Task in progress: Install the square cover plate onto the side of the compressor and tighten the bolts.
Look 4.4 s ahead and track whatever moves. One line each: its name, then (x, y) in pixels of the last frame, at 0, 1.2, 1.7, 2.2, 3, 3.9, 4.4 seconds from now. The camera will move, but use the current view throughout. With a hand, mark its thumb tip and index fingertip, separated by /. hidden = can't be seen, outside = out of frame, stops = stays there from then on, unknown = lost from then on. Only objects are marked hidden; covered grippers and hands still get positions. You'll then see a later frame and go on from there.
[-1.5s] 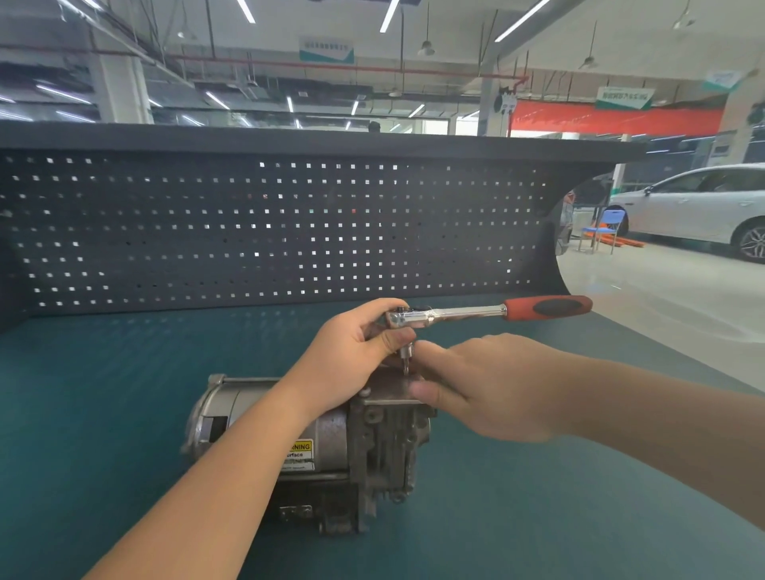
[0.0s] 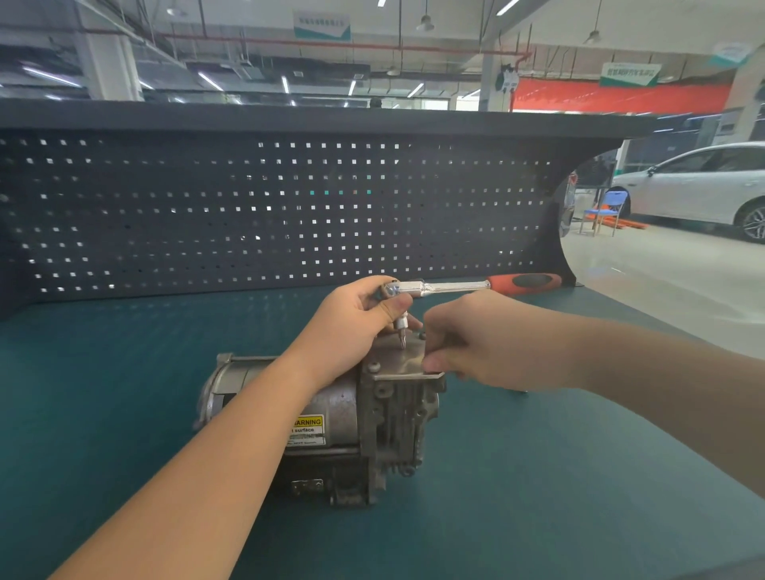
ratchet wrench with red handle: (476, 286) (468, 297) (460, 296) (492, 290) (566, 319) (587, 321) (584, 326)
left hand: (407, 294)/(422, 292) (413, 291)/(417, 299) (408, 294)/(409, 302) (416, 295)/(432, 289) (446, 375)/(460, 367) (449, 381)/(453, 369) (443, 372)/(466, 362)
right hand: (420, 359)/(436, 359) (414, 353)/(455, 355) (415, 359)/(427, 359) (488, 242)/(434, 271) (499, 285)/(525, 314) (518, 280)/(547, 316) (512, 289)/(537, 326)

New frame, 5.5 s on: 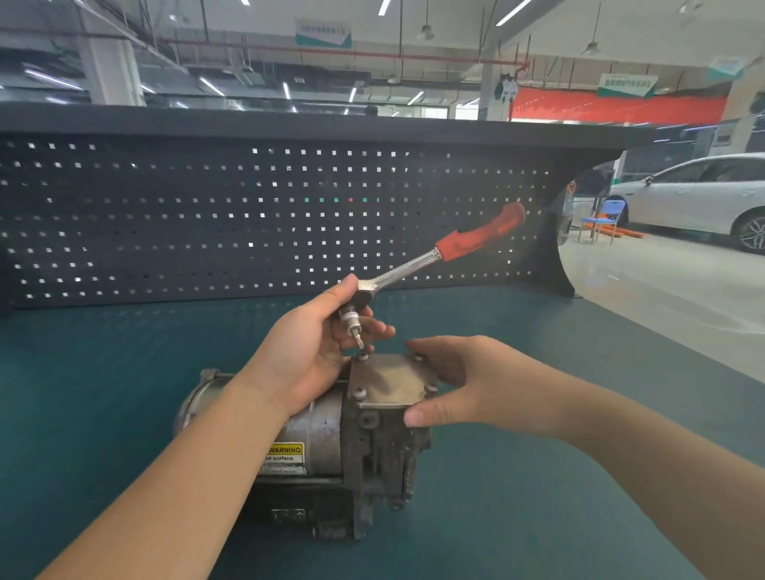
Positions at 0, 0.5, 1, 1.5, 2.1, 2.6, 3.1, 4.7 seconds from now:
ratchet wrench with red handle: (428, 257) (445, 288) (447, 314) (447, 318) (446, 320) (446, 316) (461, 271) (547, 367)
left hand: (360, 284)/(377, 308) (387, 290)/(386, 325) (379, 295)/(383, 329) (378, 294)/(386, 324) (374, 293)/(386, 324) (368, 291)/(385, 324) (355, 278)/(407, 299) (449, 357)/(467, 366)
right hand: (401, 430)/(397, 341) (396, 432)/(403, 347) (416, 394)/(406, 393) (386, 404)/(425, 380) (391, 384)/(425, 387) (395, 383)/(427, 389) (429, 248)/(453, 274) (492, 331)/(514, 372)

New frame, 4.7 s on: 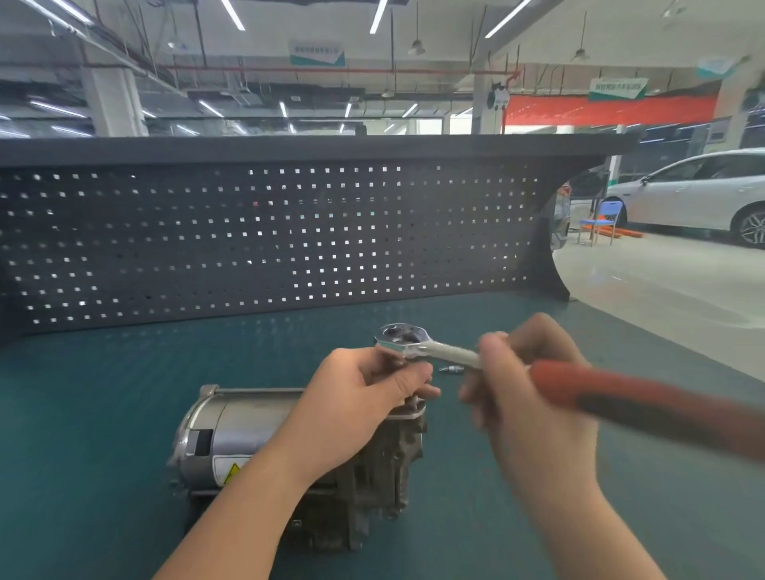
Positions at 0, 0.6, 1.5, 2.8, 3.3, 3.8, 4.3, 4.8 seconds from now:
ratchet wrench with red handle: (516, 372) (477, 408) (433, 432) hidden (521, 329) (408, 404) (572, 351) (510, 393)
metal compressor with warning label: (305, 462) (305, 462) (305, 462) (305, 462) (305, 462) (305, 462) (312, 455) (314, 430)
left hand: (430, 366)/(446, 374) (426, 365)/(445, 374) (412, 349)/(418, 388) unknown
right hand: (465, 340)/(487, 378) (453, 336)/(474, 417) (398, 380)/(426, 419) unknown

